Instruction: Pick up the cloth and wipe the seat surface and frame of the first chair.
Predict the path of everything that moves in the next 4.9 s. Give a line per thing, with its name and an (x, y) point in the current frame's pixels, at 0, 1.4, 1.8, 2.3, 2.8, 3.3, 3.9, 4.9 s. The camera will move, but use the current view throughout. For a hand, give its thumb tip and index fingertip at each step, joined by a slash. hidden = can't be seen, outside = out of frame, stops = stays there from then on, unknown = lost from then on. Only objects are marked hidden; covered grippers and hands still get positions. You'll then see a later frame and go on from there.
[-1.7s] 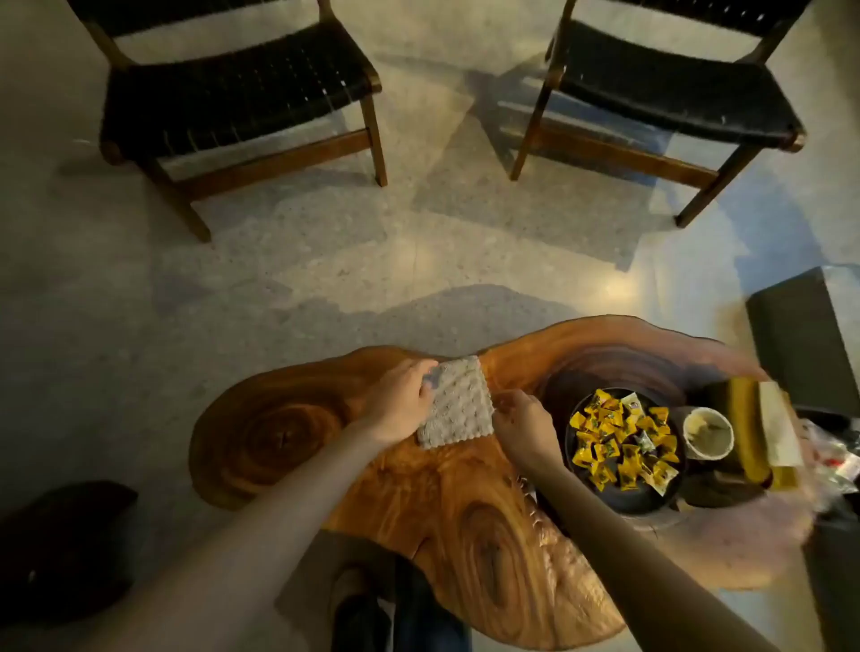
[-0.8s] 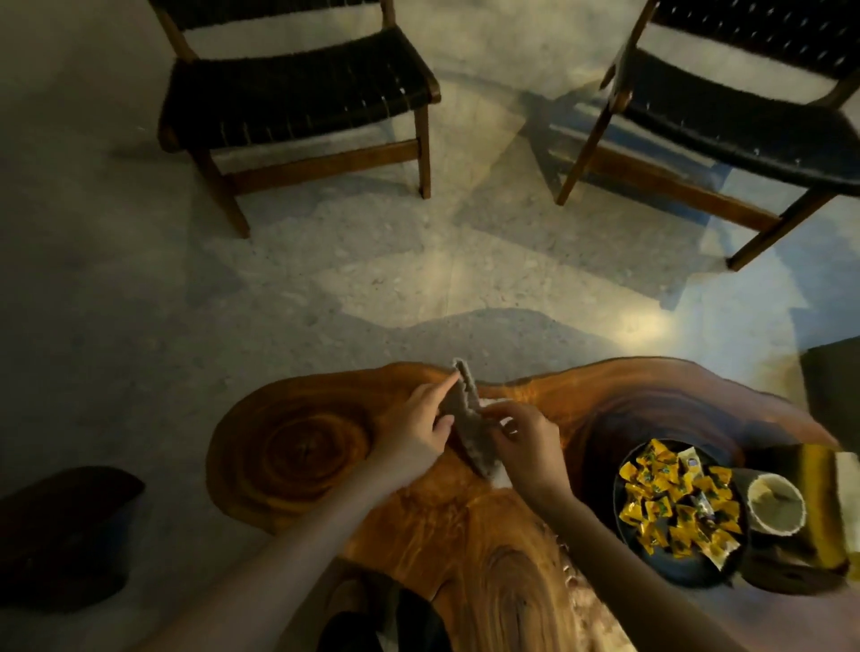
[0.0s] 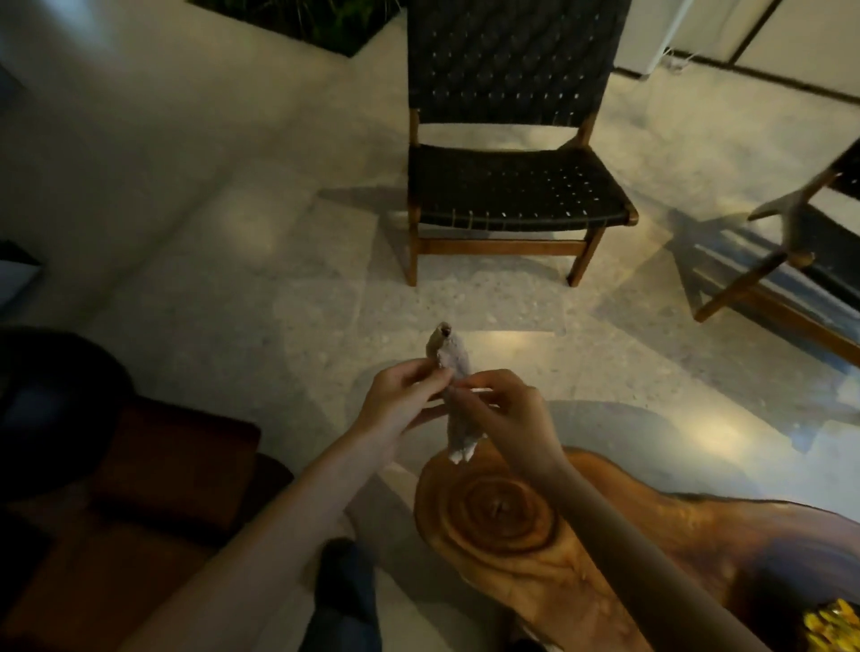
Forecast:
light gray textured cloth: (454, 390) (455, 96) (454, 110) (454, 187) (459, 197) (457, 190) (429, 180) (431, 150)
left hand: (448, 370)/(457, 372) (422, 67)/(421, 74) (424, 115)/(422, 118) (440, 160)/(438, 162) (442, 170)/(440, 167) (441, 168)/(439, 169) (414, 153)/(419, 150) (408, 154)/(412, 157)
right hand: (458, 388)/(451, 391) (506, 86)/(499, 80) (493, 132)/(486, 126) (489, 180)/(487, 178) (492, 188)/(513, 193) (488, 166)/(494, 169) (429, 164)/(438, 154) (415, 140)/(422, 136)

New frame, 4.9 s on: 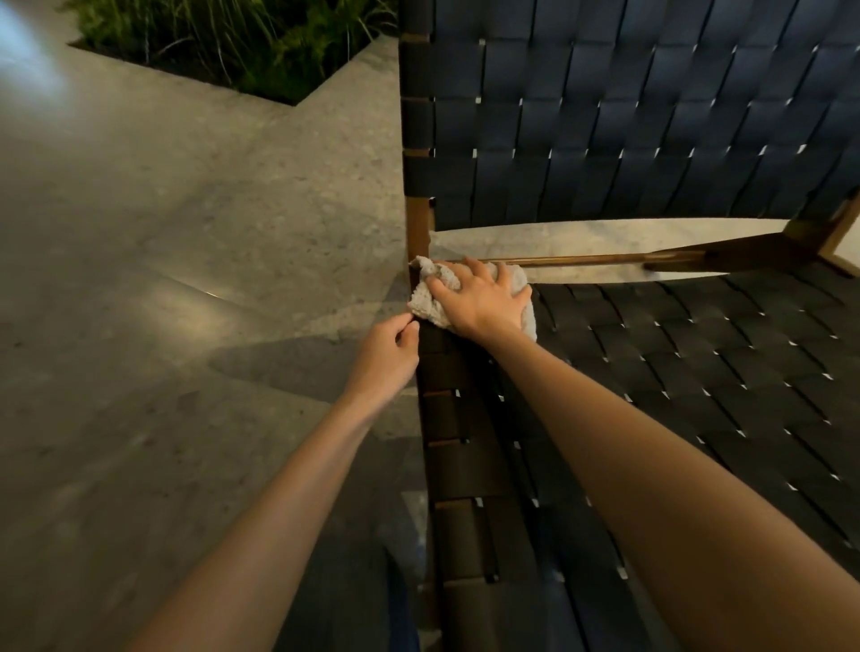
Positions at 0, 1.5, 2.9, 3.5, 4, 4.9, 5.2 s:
light gray textured cloth: (470, 296) (626, 581) (537, 329) (533, 311) (588, 468) (654, 454) (606, 353)
left hand: (414, 321)/(422, 322) (476, 394)/(462, 351) (478, 326)/(467, 293) (477, 327)/(466, 294) (491, 346)/(473, 313) (548, 377)/(542, 335) (539, 351)/(539, 311)
right hand: (429, 276)/(443, 257) (569, 567)/(574, 475) (511, 316)/(514, 290) (507, 303)/(514, 275) (553, 463)/(548, 402) (608, 437)/(611, 383) (571, 342)/(577, 301)

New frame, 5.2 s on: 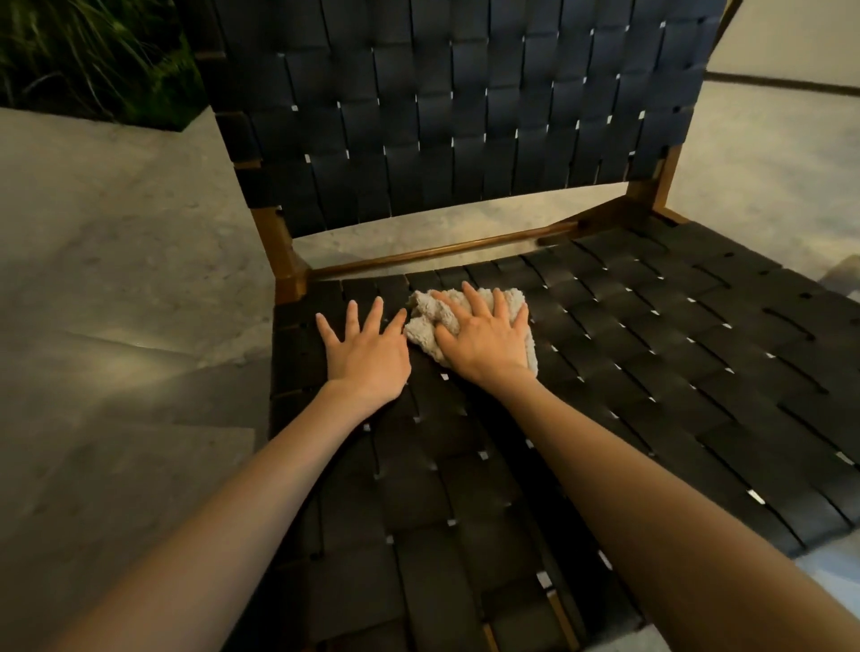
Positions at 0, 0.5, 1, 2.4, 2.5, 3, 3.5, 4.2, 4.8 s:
light gray textured cloth: (470, 328) (482, 281) (526, 364) (531, 295) (523, 280) (551, 302) (707, 438) (638, 331) (597, 255)
left hand: (403, 337)/(402, 300) (424, 317)/(417, 284) (442, 351)/(430, 317) (485, 324)/(471, 289) (487, 320)/(475, 285) (490, 318)/(478, 285) (576, 377)/(553, 338) (560, 333)/(546, 297) (566, 299)/(539, 263)
right hand: (435, 323)/(438, 285) (456, 275)/(464, 248) (493, 366)/(492, 326) (504, 291)/(505, 257) (497, 276)/(499, 247) (525, 301)/(526, 268) (664, 418)/(672, 379) (595, 321)/(602, 287) (571, 245)/(580, 224)

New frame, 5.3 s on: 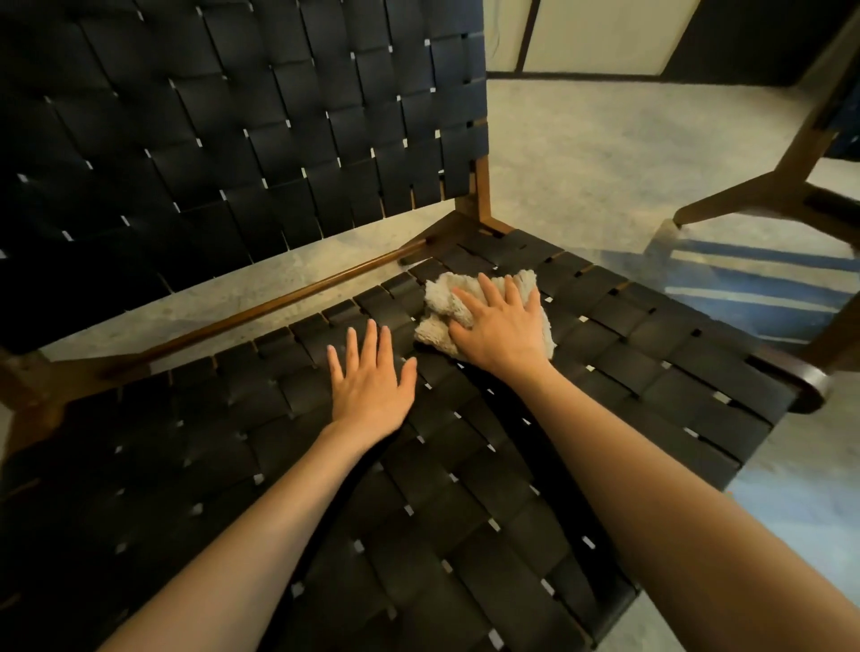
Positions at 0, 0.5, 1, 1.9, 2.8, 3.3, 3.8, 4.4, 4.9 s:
light gray textured cloth: (485, 316) (667, 429) (707, 384) (499, 254) (411, 303) (438, 318) (565, 282) (637, 307) (611, 372)
left hand: (410, 355)/(383, 320) (501, 417)/(476, 376) (517, 395)/(492, 351) (460, 313)/(451, 278) (371, 361)/(343, 325) (373, 360)/(351, 323) (414, 378)/(395, 342) (442, 405)/(419, 368) (447, 431)/(436, 389)
right hand: (449, 317)/(456, 280) (618, 418)/(634, 367) (656, 356)/(680, 312) (463, 245)/(465, 216) (379, 318)/(369, 285) (408, 332)/(394, 301) (529, 296)/(529, 257) (594, 317)/(598, 276) (567, 402)/(565, 336)

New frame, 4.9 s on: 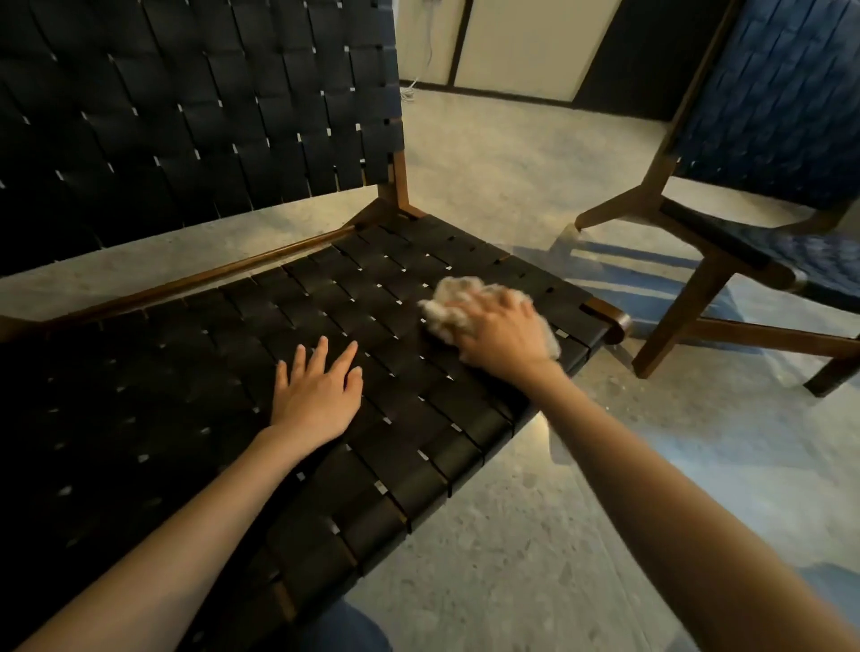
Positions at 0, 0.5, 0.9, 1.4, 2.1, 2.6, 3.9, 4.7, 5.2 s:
light gray textured cloth: (486, 317) (488, 376) (555, 315) (321, 486) (229, 502) (399, 366) (285, 349) (301, 288) (76, 344)
left hand: (357, 363)/(351, 334) (366, 381)/(355, 350) (362, 399)/(356, 365) (227, 467)/(223, 411) (92, 498)/(98, 439) (88, 447)/(92, 404) (90, 381)/(80, 348) (85, 372)/(79, 339) (63, 383)/(3, 351)
right hand: (454, 341)/(453, 291) (454, 382)/(444, 353) (533, 323)/(538, 296) (269, 499)/(276, 485) (159, 531)/(193, 480) (357, 377)/(376, 332) (251, 364)/(252, 318) (267, 290)/(278, 257) (26, 343)/(33, 315)

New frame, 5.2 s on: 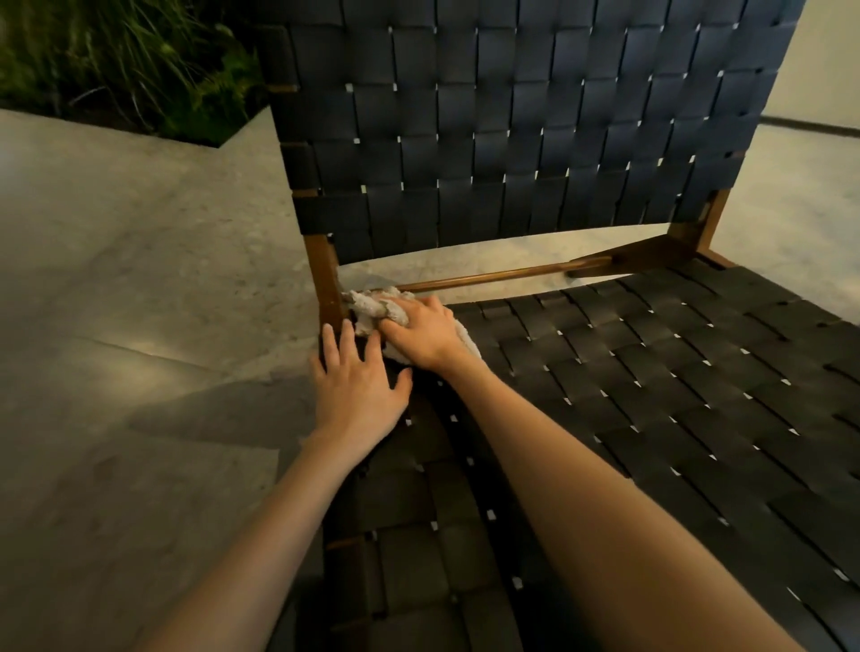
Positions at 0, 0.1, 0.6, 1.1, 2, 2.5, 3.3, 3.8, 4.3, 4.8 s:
light gray textured cloth: (406, 325) (401, 333) (373, 371) (388, 417) (541, 575) outside outside outside outside outside
left hand: (408, 361)/(372, 321) (407, 373)/(358, 326) (345, 441)/(333, 391) (290, 439)/(287, 382) (366, 504)/(367, 430) (383, 551)/(403, 492) (244, 618)/(283, 546) (268, 610)/(309, 535) (530, 574)/(551, 519) (833, 592)/(820, 525)
right hand: (381, 317)/(383, 293) (377, 325)/(381, 301) (346, 379)/(347, 341) (336, 414)/(353, 367) (483, 567)/(496, 487) outside/(503, 620) outside outside outside/(666, 594) outside

